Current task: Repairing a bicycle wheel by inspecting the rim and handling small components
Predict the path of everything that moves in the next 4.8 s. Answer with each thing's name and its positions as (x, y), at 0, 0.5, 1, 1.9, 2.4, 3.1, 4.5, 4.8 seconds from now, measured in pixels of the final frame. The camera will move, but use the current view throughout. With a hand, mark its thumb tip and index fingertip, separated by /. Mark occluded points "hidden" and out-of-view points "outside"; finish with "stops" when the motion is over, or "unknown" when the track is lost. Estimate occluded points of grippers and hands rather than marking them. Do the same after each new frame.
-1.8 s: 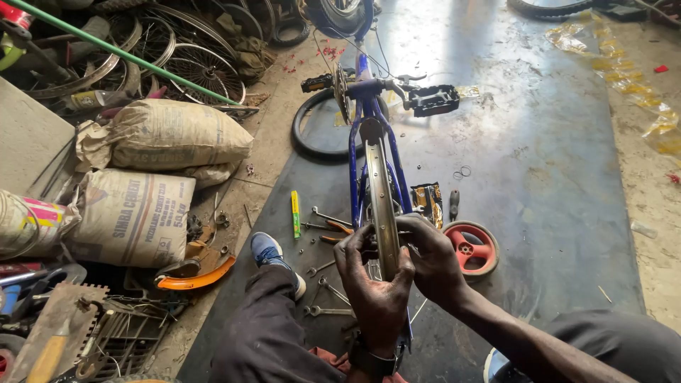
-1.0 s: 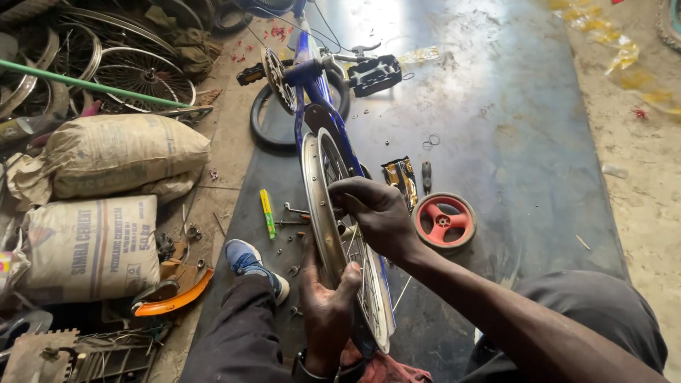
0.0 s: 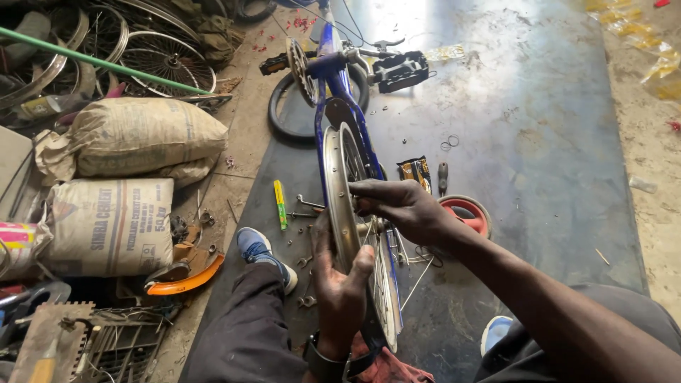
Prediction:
silver spoked bicycle wheel without tire: (360, 232) (364, 231) (388, 225) (387, 228) (390, 222) (388, 225) (337, 231) (339, 234)
small round metal spoke wrench: (354, 196) (353, 188) (355, 166) (349, 170) (348, 168) (355, 167) hidden hidden
left hand: (366, 249)/(338, 208) (362, 230)/(332, 199) (372, 191)/(359, 174) (375, 199)/(346, 176) (366, 192)/(348, 168) (361, 197)/(346, 173) (360, 266)/(321, 208) (362, 267)/(328, 207)
right hand: (361, 209)/(345, 187) (357, 198)/(346, 174) (355, 168)/(343, 149) (359, 164)/(343, 158) (355, 159)/(337, 160) (360, 159)/(349, 156) (336, 222)/(358, 208) (356, 220)/(337, 197)

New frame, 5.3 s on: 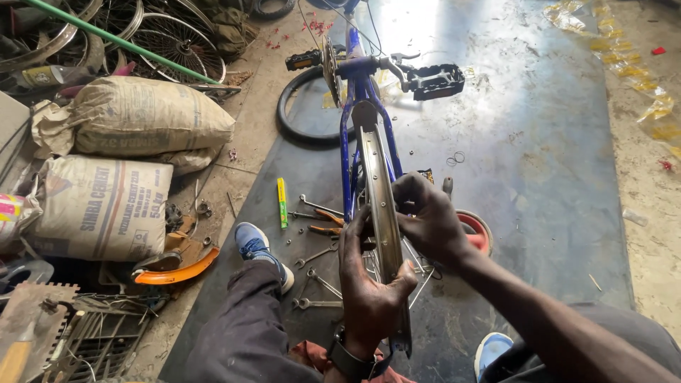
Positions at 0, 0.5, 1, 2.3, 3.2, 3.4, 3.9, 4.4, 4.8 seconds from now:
left hand: (406, 267)/(368, 207) (406, 267)/(386, 208) (407, 270)/(386, 207) (406, 268)/(388, 210) (404, 264)/(369, 209) (406, 270)/(378, 207) (402, 273)/(365, 210) (405, 276)/(363, 205) (405, 307)/(367, 231)
right hand: (376, 214)/(390, 205) (405, 217)/(397, 217) (394, 223)/(383, 202) (390, 220)/(365, 204) (390, 218)/(385, 211) (387, 234)/(384, 216) (397, 224)/(385, 199) (389, 219)/(390, 206) (398, 241)/(390, 229)

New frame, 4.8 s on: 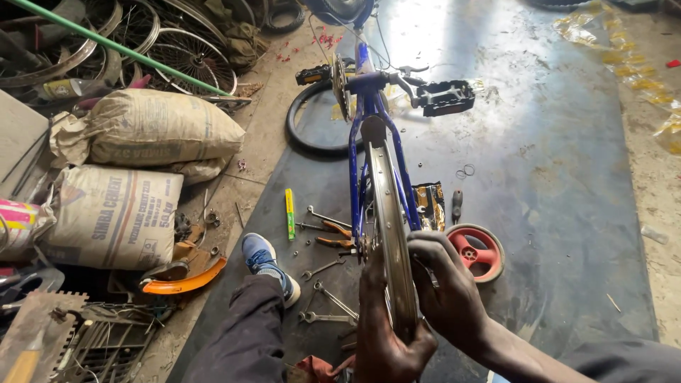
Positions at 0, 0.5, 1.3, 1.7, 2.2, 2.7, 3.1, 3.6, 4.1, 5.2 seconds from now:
silver spoked bicycle wheel without tire: (392, 245) (388, 238) (390, 247) (391, 245) (394, 239) (393, 249) (392, 255) stops
left hand: (419, 330)/(379, 251) (409, 334)/(383, 263) (411, 328)/(384, 261) (422, 312)/(378, 243) (421, 298)/(395, 247) (421, 297)/(390, 245) (419, 303)/(403, 263) (420, 307)/(371, 232) (416, 302)/(375, 233) (421, 309)/(370, 232)
right hand: (411, 260)/(404, 248) (412, 269)/(399, 253) (414, 264)/(406, 248) (400, 237)/(393, 220) (411, 241)/(393, 223) (399, 243)/(387, 222) (398, 244)/(384, 226) (401, 239)/(387, 232) (403, 224)/(405, 222) (401, 246)/(388, 225)

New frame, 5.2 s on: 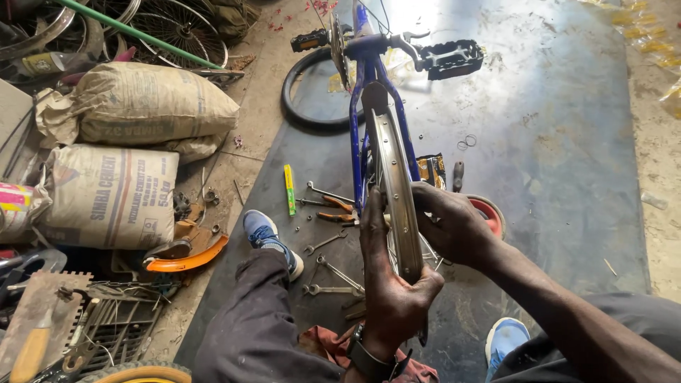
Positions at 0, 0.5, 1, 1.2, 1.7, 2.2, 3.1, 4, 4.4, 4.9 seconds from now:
silver spoked bicycle wheel without tire: (399, 221) (402, 220) (402, 218) (401, 214) (402, 207) (401, 215) (405, 237) (398, 228) (397, 239) (405, 248)
small round metal spoke wrench: hidden hidden hidden hidden (414, 185) (414, 158) (464, 141) (463, 149) (464, 148) (474, 146)
left hand: (429, 270)/(377, 195) (429, 273)/(417, 222) (429, 282)/(407, 224) (428, 296)/(389, 224) (433, 266)/(398, 205) (429, 246)/(392, 202) (393, 294)/(382, 226) (387, 328)/(382, 301) (386, 301)/(385, 269) (397, 319)/(394, 267)
right hand: (407, 212)/(394, 191) (394, 195)/(381, 192) (405, 224)/(383, 214) (411, 219)/(396, 207) (418, 199)/(410, 176) (421, 168)/(410, 154) (469, 143)/(454, 140) (465, 149)/(454, 146) (468, 147)/(456, 147) (476, 146)/(464, 146)

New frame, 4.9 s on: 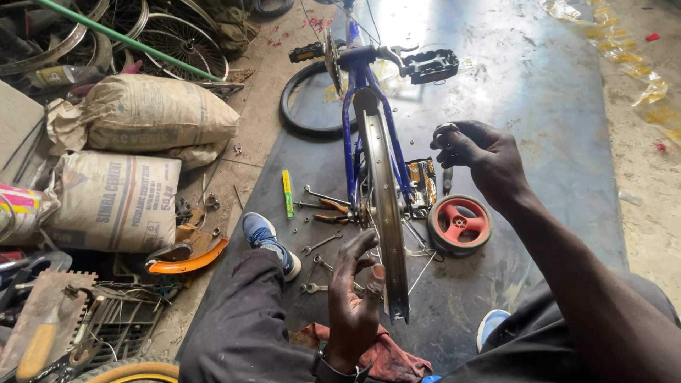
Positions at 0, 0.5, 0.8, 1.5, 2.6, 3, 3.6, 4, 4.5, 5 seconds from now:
left hand: (377, 270)/(377, 234) (378, 290)/(404, 297) (370, 273)/(383, 270) (399, 300)/(398, 293) (381, 285)/(395, 303) (379, 286)/(389, 286) (360, 273)/(364, 258) (384, 283)/(389, 261) (374, 278)/(391, 281) (385, 284)/(398, 290)

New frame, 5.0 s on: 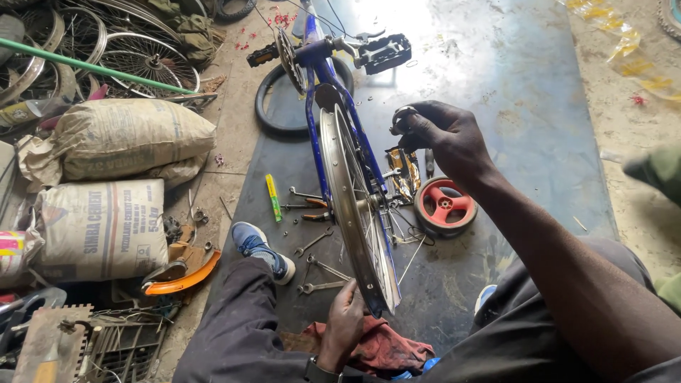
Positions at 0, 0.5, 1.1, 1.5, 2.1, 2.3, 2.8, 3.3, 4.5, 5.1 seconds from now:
silver spoked bicycle wheel without tire: (359, 206) (359, 207) (358, 206) (359, 206) (359, 206) (359, 207) (359, 206) (351, 212) (346, 181) (343, 179)
small round metal spoke wrench: (404, 118) (403, 118) (405, 118) (405, 119) (403, 119) (403, 120) (401, 121) (373, 124) (363, 179) hidden
left hand: (365, 281)/(380, 284) (365, 281)/(378, 291) (360, 278)/(369, 282) (361, 278)/(371, 282) (365, 279)/(371, 291) (368, 281)/(372, 293) (371, 293)/(375, 281) (369, 278)/(366, 274) (367, 210)/(349, 188) (372, 227)/(348, 199)
right hand: (406, 116)/(397, 119) (405, 117)/(397, 119) (409, 118)/(399, 119) (407, 117)/(399, 119) (406, 119)/(396, 119) (405, 119)/(396, 121) (403, 119)/(395, 120) (373, 119)/(368, 117) (365, 186)/(355, 179) (357, 192)/(349, 174)

